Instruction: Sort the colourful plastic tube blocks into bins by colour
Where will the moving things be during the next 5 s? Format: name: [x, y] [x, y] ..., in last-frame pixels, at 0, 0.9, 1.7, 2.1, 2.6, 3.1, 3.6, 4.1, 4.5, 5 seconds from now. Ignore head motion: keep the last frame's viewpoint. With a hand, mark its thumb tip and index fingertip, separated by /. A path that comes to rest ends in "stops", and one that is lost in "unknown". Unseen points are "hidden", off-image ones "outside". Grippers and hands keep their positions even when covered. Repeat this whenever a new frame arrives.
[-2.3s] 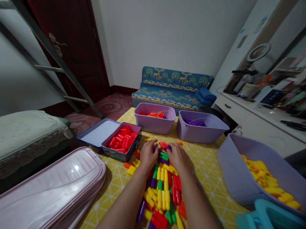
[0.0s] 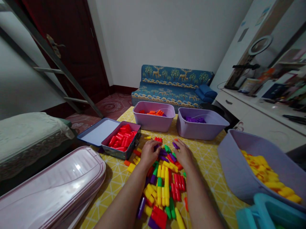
bunch of purple tube blocks: [175, 146] [175, 154] [170, 145] [168, 148] [170, 146] [197, 119] hidden hidden hidden hidden
orange double-tube block: [187, 205] [187, 205] [187, 205] [187, 205] [187, 205] [187, 205] [187, 205] [187, 205] [187, 205] outside
left hand: [160, 147]/[162, 145] [163, 153]/[165, 150] [159, 149]/[162, 141] [161, 145]/[163, 138] [160, 148]/[164, 143] [167, 154]/[166, 148] [164, 152]/[165, 148] [164, 146]/[166, 146] [144, 172]/[139, 156] outside/[151, 206]
right hand: [176, 149]/[172, 142] [172, 162]/[171, 152] [169, 145]/[166, 142] [166, 149]/[164, 145] [169, 148]/[165, 144] [193, 119]/[200, 119] [164, 144]/[164, 141] [170, 159]/[172, 151] [186, 176]/[193, 168] outside/[193, 201]

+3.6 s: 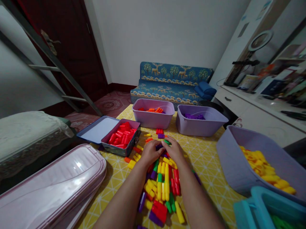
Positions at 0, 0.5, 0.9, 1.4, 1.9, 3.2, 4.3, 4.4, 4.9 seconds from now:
pile of mixed-colour tube blocks: [162, 179] [161, 178] [161, 178] [161, 181] [168, 171] [170, 174] [168, 179] stops
green tube block: hidden hidden hidden hidden hidden [173, 150] [166, 142] [167, 142] outside
joined purple tube blocks: hidden outside outside outside [170, 205] [155, 225] stops
orange double-tube block: [190, 199] [190, 199] [190, 199] outside hidden [188, 212] stops
left hand: [164, 148]/[164, 144] [164, 142]/[165, 142] [145, 168]/[139, 153] outside/[151, 200] [172, 215]/[174, 190] [169, 141]/[171, 140] [164, 144]/[165, 140] [165, 142]/[166, 138] outside
right hand: [163, 140]/[163, 138] [170, 155]/[171, 147] [185, 170]/[192, 163] outside/[192, 194] [185, 185]/[186, 165] [182, 148]/[178, 147] [174, 153]/[170, 146] [175, 152]/[171, 148] [176, 151]/[173, 148]

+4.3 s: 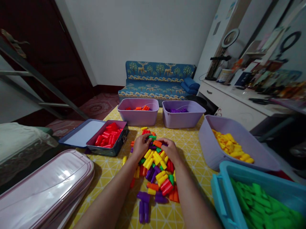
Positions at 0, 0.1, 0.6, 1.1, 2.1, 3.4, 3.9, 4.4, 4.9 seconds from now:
green tube block: [153, 137] [153, 136] [259, 178] hidden hidden hidden hidden hidden hidden
purple tube block: hidden hidden hidden hidden [161, 146] [158, 140] [177, 103] hidden hidden
left hand: [151, 139]/[152, 135] [151, 137]/[152, 133] [253, 178]/[264, 173] [165, 149]/[170, 146] [151, 146]/[151, 140] [147, 143]/[149, 137] [151, 147]/[152, 142] [151, 148]/[152, 142] [147, 146]/[149, 142]
right hand: [160, 146]/[156, 141] [161, 145]/[157, 141] [162, 144]/[159, 142] [162, 142]/[159, 143] [156, 146]/[154, 140] [160, 139]/[159, 136] [172, 108]/[178, 103] [160, 143]/[162, 137] [152, 144]/[148, 141]

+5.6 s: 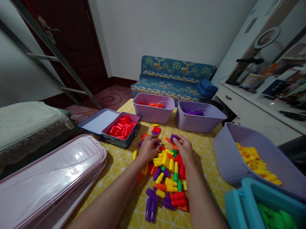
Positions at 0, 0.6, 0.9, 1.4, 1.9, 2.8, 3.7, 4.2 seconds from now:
purple tube block: [174, 137] [172, 139] [173, 138] [203, 109] hidden hidden hidden hidden
orange multi-tube block: hidden hidden hidden [171, 146] [171, 146] [171, 146] [163, 130] [161, 133]
left hand: [160, 145]/[162, 142] [161, 144]/[161, 139] [158, 138]/[160, 135] [159, 138]/[160, 135] [159, 139]/[160, 135] [168, 145]/[177, 144] [162, 132]/[162, 128] [160, 134]/[161, 132]
right hand: [173, 138]/[173, 136] [172, 138]/[172, 136] [173, 138]/[175, 133] [196, 110]/[202, 108] [182, 134]/[181, 134] [177, 139]/[175, 138] [177, 138]/[175, 138] [168, 141]/[164, 131]

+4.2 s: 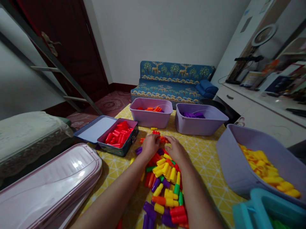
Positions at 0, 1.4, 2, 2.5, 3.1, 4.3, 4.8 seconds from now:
orange tube block: [165, 140] [172, 130] hidden hidden hidden hidden hidden
orange multi-tube block: [160, 139] [157, 110] hidden hidden hidden hidden hidden
red multi-tube block: [155, 134] [155, 134] [156, 135] [164, 134] stops
left hand: [159, 140]/[160, 138] [157, 111]/[154, 114] [158, 140]/[158, 131] [163, 149]/[166, 137] [164, 145]/[164, 138] [161, 143]/[160, 131] [161, 144]/[162, 133]
right hand: [167, 147]/[163, 136] [171, 131]/[173, 128] [171, 140]/[170, 138] unknown

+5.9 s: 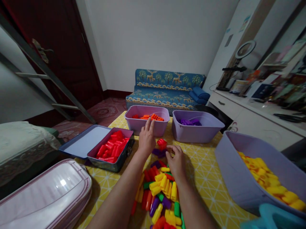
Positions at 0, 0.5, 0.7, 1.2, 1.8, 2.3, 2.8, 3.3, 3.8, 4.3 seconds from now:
pile of mixed-colour tube blocks: [160, 191] [160, 191] [160, 191] [160, 191] [160, 193] [155, 174] [155, 170] [167, 157] [165, 161] [164, 161]
orange tube block: hidden [165, 154] [163, 144] [155, 118] hidden hidden hidden hidden hidden hidden
left hand: [151, 136]/[155, 120] [153, 139]/[156, 121] [153, 139]/[156, 122] [154, 138]/[156, 122] [152, 139]/[156, 121] [154, 140]/[157, 125] [151, 137]/[157, 125] [154, 140]/[157, 129] [160, 175]/[158, 147] [156, 147]/[156, 139]
right hand: [167, 152]/[165, 147] [168, 156]/[165, 152] [165, 146]/[165, 145] [154, 127]/[157, 120] [168, 217]/[174, 184] [153, 187]/[161, 163] outside [145, 169]/[145, 159] [167, 164]/[176, 153] [176, 143]/[177, 140]

